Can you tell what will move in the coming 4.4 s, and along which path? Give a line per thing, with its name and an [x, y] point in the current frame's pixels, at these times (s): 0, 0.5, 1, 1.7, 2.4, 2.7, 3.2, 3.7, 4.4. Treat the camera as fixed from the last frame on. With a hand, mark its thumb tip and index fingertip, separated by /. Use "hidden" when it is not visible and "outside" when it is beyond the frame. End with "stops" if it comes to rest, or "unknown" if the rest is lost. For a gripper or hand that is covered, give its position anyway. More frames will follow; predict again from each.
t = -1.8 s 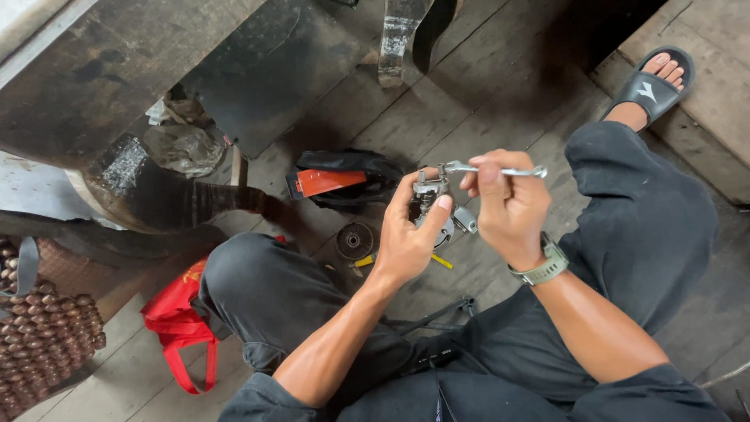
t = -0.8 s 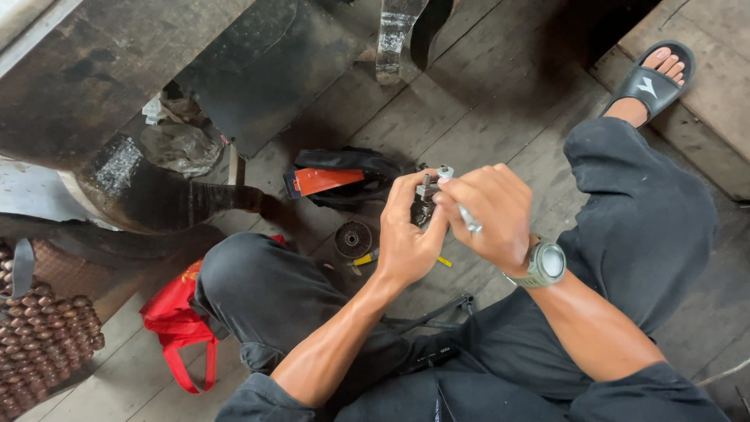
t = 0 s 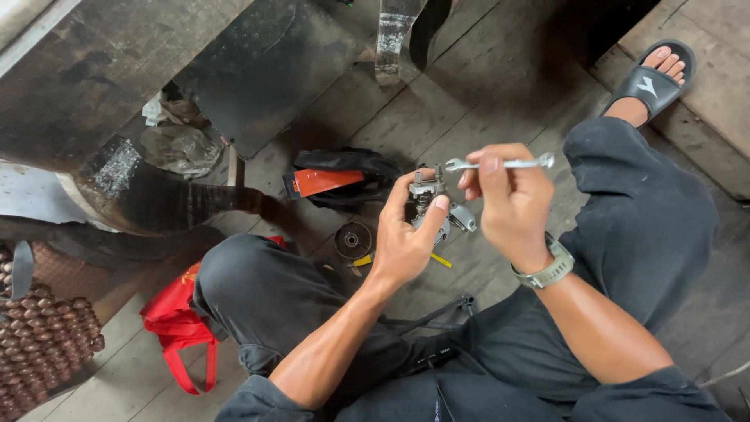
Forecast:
small silver combination wrench: [499, 164] [469, 196] [469, 195] [454, 204] [497, 151] [483, 178] [461, 203] [483, 160] [480, 178]
right hand: [490, 154]/[470, 161] [446, 187]/[444, 179] [447, 184]/[441, 178] [431, 190]/[430, 172] [493, 138]/[473, 149] [461, 169]/[457, 171] [434, 190]/[437, 179] [481, 151]/[462, 159] [467, 170]/[456, 170]

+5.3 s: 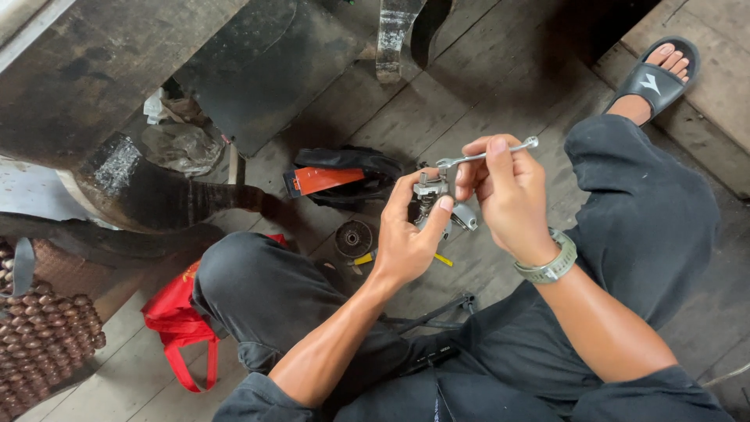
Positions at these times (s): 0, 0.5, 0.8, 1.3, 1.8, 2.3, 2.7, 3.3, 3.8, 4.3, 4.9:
small silver combination wrench: [487, 154] [487, 149] [490, 163] [478, 178] [482, 154] [476, 157] [496, 161] [476, 173] stops
left hand: [446, 202]/[437, 174] [449, 203]/[439, 175] [444, 200]/[436, 172] [446, 199]/[437, 170] [442, 198]/[440, 176] [440, 191]/[444, 181] [442, 191]/[449, 187] [433, 187]/[452, 186] [413, 183]/[448, 184] stops
right hand: [501, 140]/[468, 152] [504, 127]/[474, 145] [489, 154]/[465, 159] [468, 169]/[451, 168] [481, 142]/[459, 155] [475, 142]/[457, 157] [495, 145]/[466, 171] [444, 173]/[445, 169] [437, 177]/[442, 169] [441, 173]/[434, 174] [436, 178]/[439, 169]

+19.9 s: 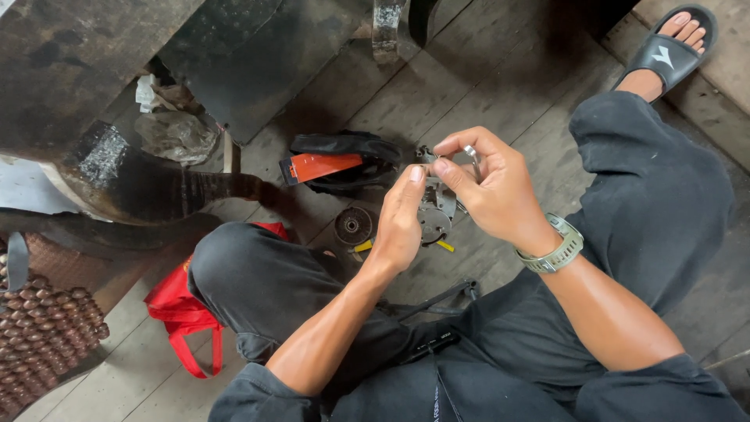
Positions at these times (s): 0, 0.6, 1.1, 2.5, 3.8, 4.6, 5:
small silver combination wrench: [475, 164] [473, 162] [475, 161] [469, 140] [460, 132] [486, 147] [459, 156]
gray metal mechanical assembly with spring: [435, 209] [435, 209] [435, 208] [418, 199] [405, 197] [419, 200] [421, 198]
left hand: [416, 170]/[448, 174] [418, 171]/[447, 178] [416, 169]/[447, 174] [388, 160]/[431, 159] [365, 156]/[411, 154] [384, 161]/[430, 161] [439, 190]/[437, 169]
right hand: [440, 161]/[440, 148] [446, 158]/[438, 150] [447, 158]/[443, 147] [445, 138]/[447, 133] [452, 139]/[444, 152] [511, 123]/[476, 139] [473, 141]/[455, 148]

